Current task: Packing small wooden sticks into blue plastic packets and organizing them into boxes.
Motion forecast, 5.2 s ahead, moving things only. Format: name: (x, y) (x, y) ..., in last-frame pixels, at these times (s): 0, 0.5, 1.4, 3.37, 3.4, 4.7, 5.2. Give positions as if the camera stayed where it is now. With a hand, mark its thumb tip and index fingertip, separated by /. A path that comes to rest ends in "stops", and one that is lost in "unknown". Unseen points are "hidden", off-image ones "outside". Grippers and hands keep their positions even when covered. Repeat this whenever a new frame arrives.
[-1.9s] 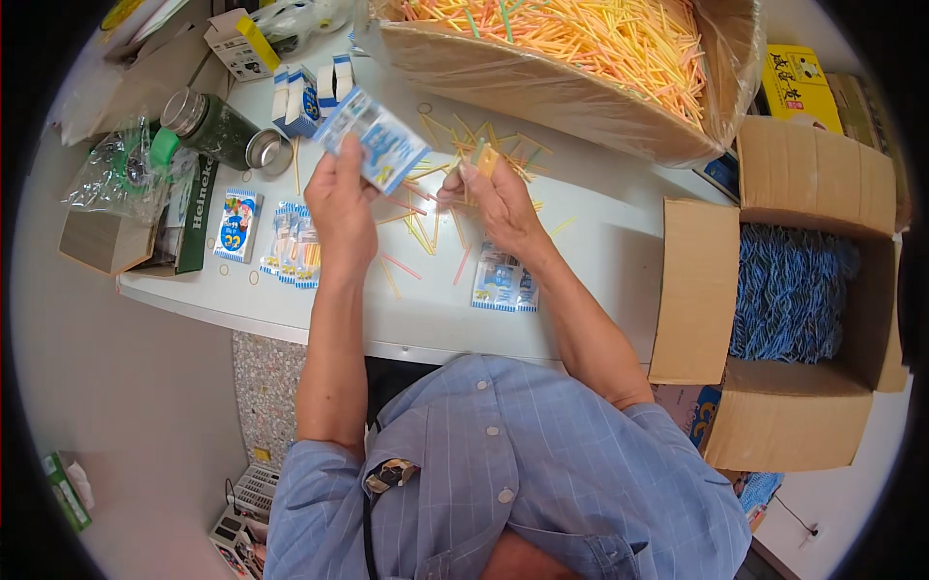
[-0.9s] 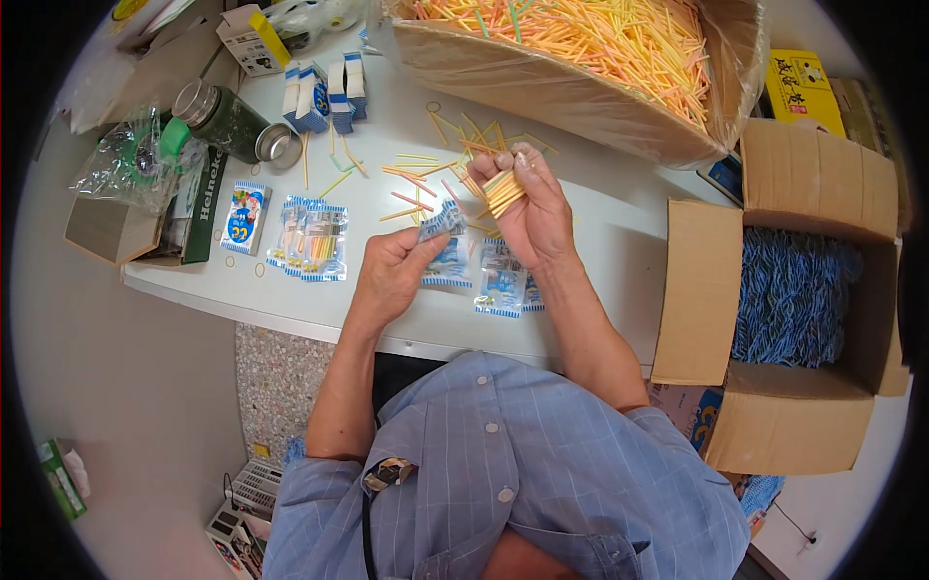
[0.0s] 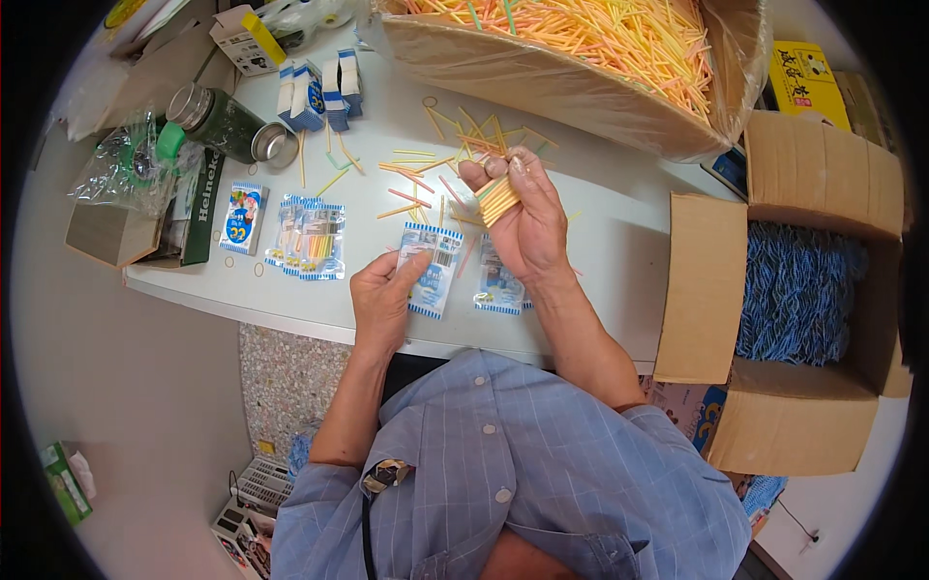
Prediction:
blue and clear plastic packet: (428, 268) (449, 277) (455, 277) (320, 248) stops
blue and clear plastic packet: (499, 278) (499, 278) (499, 278) (503, 272) (501, 273) (510, 296) (510, 296)
blue and clear plastic packet: hidden hidden hidden (534, 263) (534, 264) (530, 295) (530, 295)
bundle of yellow and orange sticks: (496, 199) (496, 207) (472, 229) (318, 257) stops
bundle of yellow and orange sticks: hidden hidden hidden (493, 192) (493, 192) (492, 178) (489, 167)
left hand: (424, 258)/(426, 254) (439, 270)/(444, 274) (441, 267)/(441, 255) (427, 250)/(425, 244) (437, 246)/(435, 240) (472, 204)/(470, 191) (473, 189)/(468, 180)
right hand: (518, 166)/(508, 154) (520, 170)/(509, 159) (487, 207)/(472, 198) (516, 268)/(530, 235) (515, 272)/(532, 239) (513, 201)/(515, 193) (489, 192)/(514, 142)

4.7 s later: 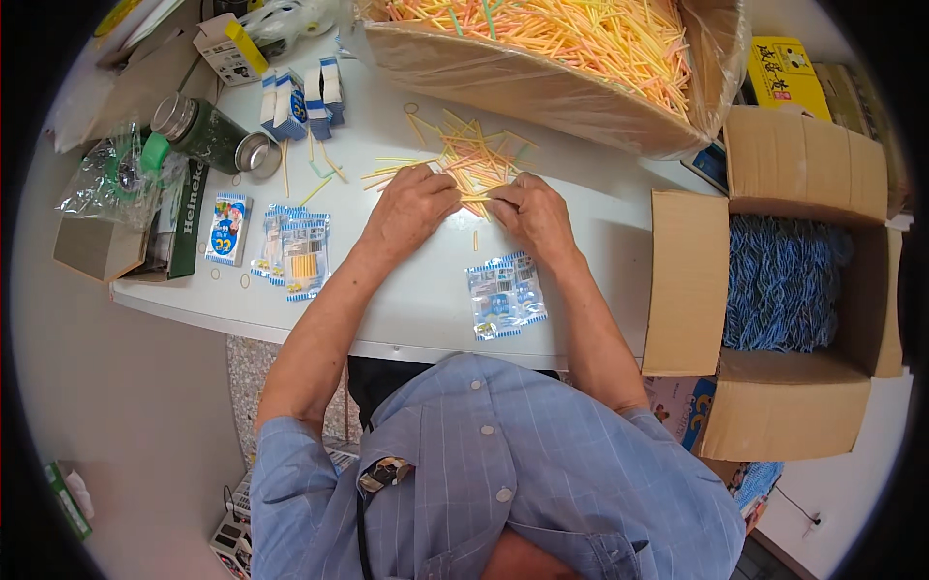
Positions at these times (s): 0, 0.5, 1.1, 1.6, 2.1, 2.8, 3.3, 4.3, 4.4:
blue and clear plastic packet: (498, 297) (498, 297) (498, 297) (498, 297) (498, 297) (498, 297) (493, 300) (448, 290) (438, 286)
bundle of yellow and orange sticks: (473, 181) (470, 170) (445, 167) (455, 185) (455, 206) (449, 172) (438, 186) (513, 235) (502, 249)
left hand: (455, 208)/(452, 196) (455, 193)/(449, 184) (438, 196)/(437, 179) (408, 153)/(399, 137) (452, 152)/(458, 147) (424, 145)/(426, 135) (487, 290)/(449, 286) (450, 282)/(442, 267) (437, 276)/(433, 265)
right hand: (495, 203)/(497, 196) (471, 196)/(494, 145) (457, 182)/(466, 165) (445, 195)/(446, 202) (445, 186)/(436, 197) (432, 172)/(417, 178) (425, 191)/(423, 185) (536, 200)/(518, 204) (519, 212)/(501, 219)

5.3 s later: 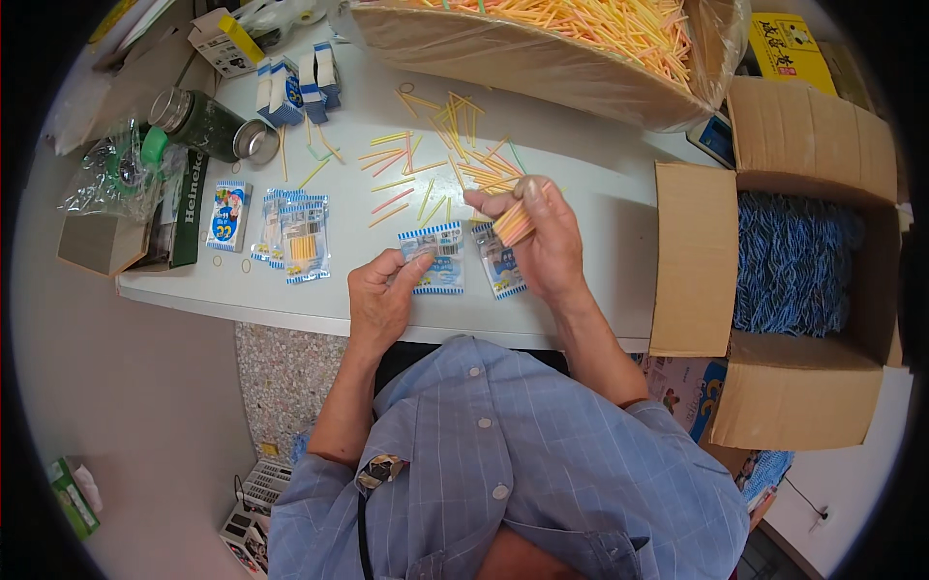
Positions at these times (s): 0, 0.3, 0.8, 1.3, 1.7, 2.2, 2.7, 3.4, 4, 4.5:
blue and clear plastic packet: (433, 258) (439, 260) (424, 257) (456, 280) (455, 279) (452, 277) (443, 274) (437, 262) stops
bundle of yellow and orange sticks: (514, 222) (492, 225) (488, 235) (496, 203) (471, 233) (465, 238) (465, 233) (442, 239) (443, 246) (441, 247)
left hand: (427, 260)/(429, 260) (433, 259)/(434, 266) (417, 249)/(424, 251) (441, 273)/(452, 272) (444, 269)/(453, 272) (435, 263)/(443, 255) (452, 272)/(448, 253) (446, 257)/(441, 238) (445, 258)/(444, 242) unknown
right hand: (536, 184)/(511, 193) (511, 185)/(486, 195) (496, 203)/(476, 209) (534, 165)/(501, 169) (488, 196)/(464, 208) (467, 210)/(453, 222) (457, 219)/(443, 228) (457, 199)/(424, 204) (482, 183)/(441, 191) (470, 194)/(443, 194)

